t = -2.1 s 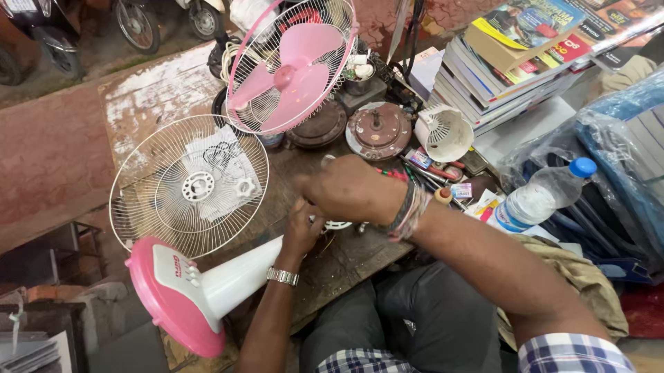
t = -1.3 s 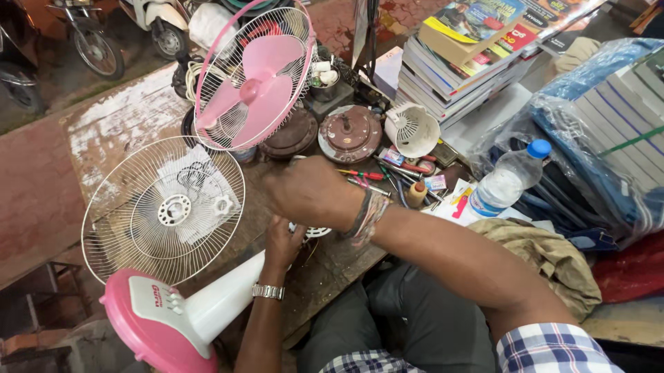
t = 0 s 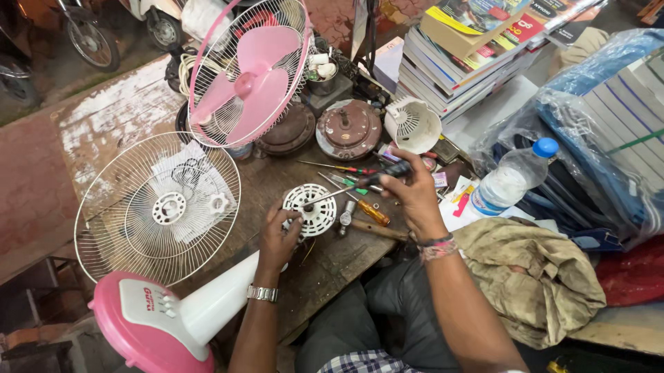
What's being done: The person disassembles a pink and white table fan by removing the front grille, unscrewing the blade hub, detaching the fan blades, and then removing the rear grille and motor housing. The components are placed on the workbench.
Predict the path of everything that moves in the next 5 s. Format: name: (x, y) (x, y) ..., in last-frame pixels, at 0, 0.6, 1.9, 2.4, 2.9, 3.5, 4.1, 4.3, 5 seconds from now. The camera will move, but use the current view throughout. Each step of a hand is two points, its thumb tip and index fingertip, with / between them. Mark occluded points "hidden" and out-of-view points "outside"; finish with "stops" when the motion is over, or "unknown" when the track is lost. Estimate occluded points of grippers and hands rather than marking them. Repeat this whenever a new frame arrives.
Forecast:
black-handled screwdriver: (365, 182) (380, 169) (358, 199) (336, 220) (306, 208) (318, 189) (314, 192) (320, 207) (318, 199)
left hand: (299, 220)/(296, 215) (318, 238)/(284, 189) (313, 239)/(283, 185) (312, 236)/(281, 185) stops
right hand: (381, 177)/(389, 151) (401, 170)/(415, 152) (368, 201)/(382, 171) (341, 234)/(337, 217) (293, 213)/(286, 192) (309, 178)/(305, 174) (298, 193)/(297, 185) (299, 200)/(300, 201) (315, 208)/(307, 174)

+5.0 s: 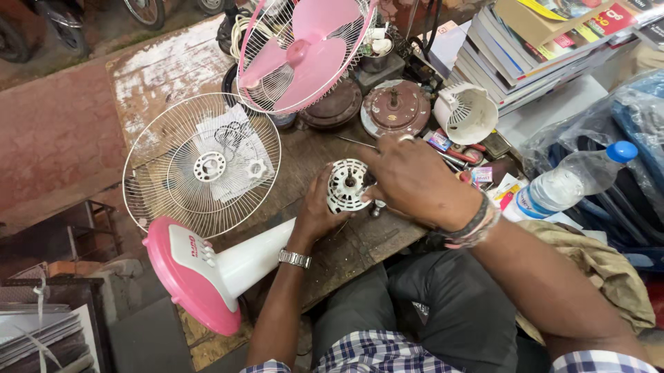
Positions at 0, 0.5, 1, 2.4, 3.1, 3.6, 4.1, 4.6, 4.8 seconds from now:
right hand: (368, 189)/(363, 153) (364, 175)/(379, 150) (369, 176)/(373, 157) (369, 187)/(364, 150) (361, 182)/(358, 161) (365, 191)/(355, 160) (362, 179)/(371, 151) (361, 173)/(376, 149) (367, 183)/(360, 161)

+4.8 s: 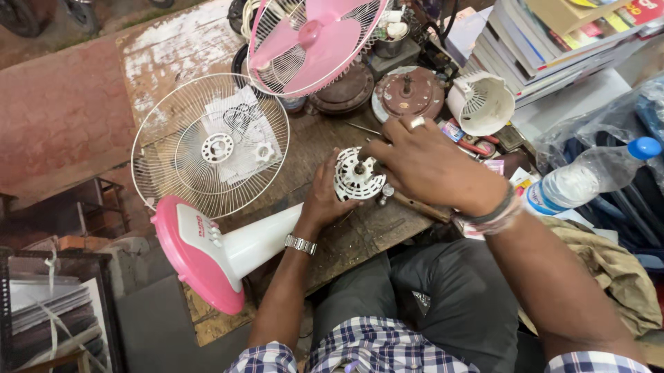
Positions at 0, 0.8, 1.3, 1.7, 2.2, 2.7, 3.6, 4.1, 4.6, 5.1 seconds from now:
black-handled screwdriver: (379, 166) (373, 169) (383, 161) (420, 154) (403, 167) (410, 160) (395, 177) (384, 159) (394, 170) (397, 167)
right hand: (380, 171)/(374, 148) (375, 180)/(360, 153) (388, 169)/(380, 145) (429, 161)/(433, 139) (405, 174)/(411, 155) (423, 170)/(419, 145) (398, 188)/(400, 166) (384, 161)/(376, 124) (380, 179)/(398, 154) (385, 173)/(391, 155)

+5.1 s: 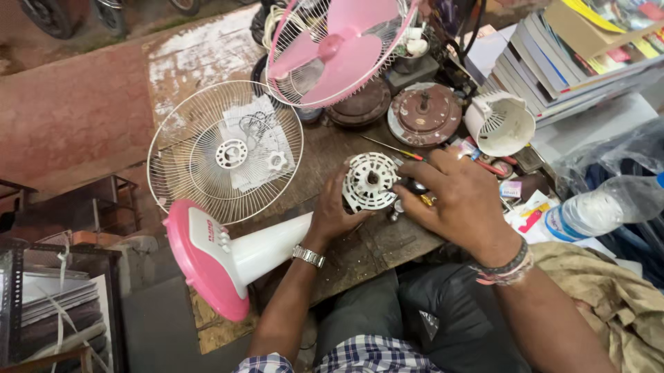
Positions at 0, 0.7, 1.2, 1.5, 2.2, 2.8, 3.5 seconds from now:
black-handled screwdriver: (412, 185) (428, 186) (432, 192) (391, 187) (378, 201) (455, 150) (413, 189)
left hand: (373, 214)/(345, 163) (373, 215)/(343, 164) (370, 218)/(352, 169) (370, 217)/(358, 173) (376, 225)/(367, 180) (372, 226)/(365, 182) (376, 227)/(355, 176)
right hand: (399, 191)/(406, 174) (403, 180)/(424, 165) (405, 179)/(426, 170) (377, 194)/(386, 169) (384, 207)/(381, 187) (443, 168)/(451, 158) (401, 192)/(399, 187)

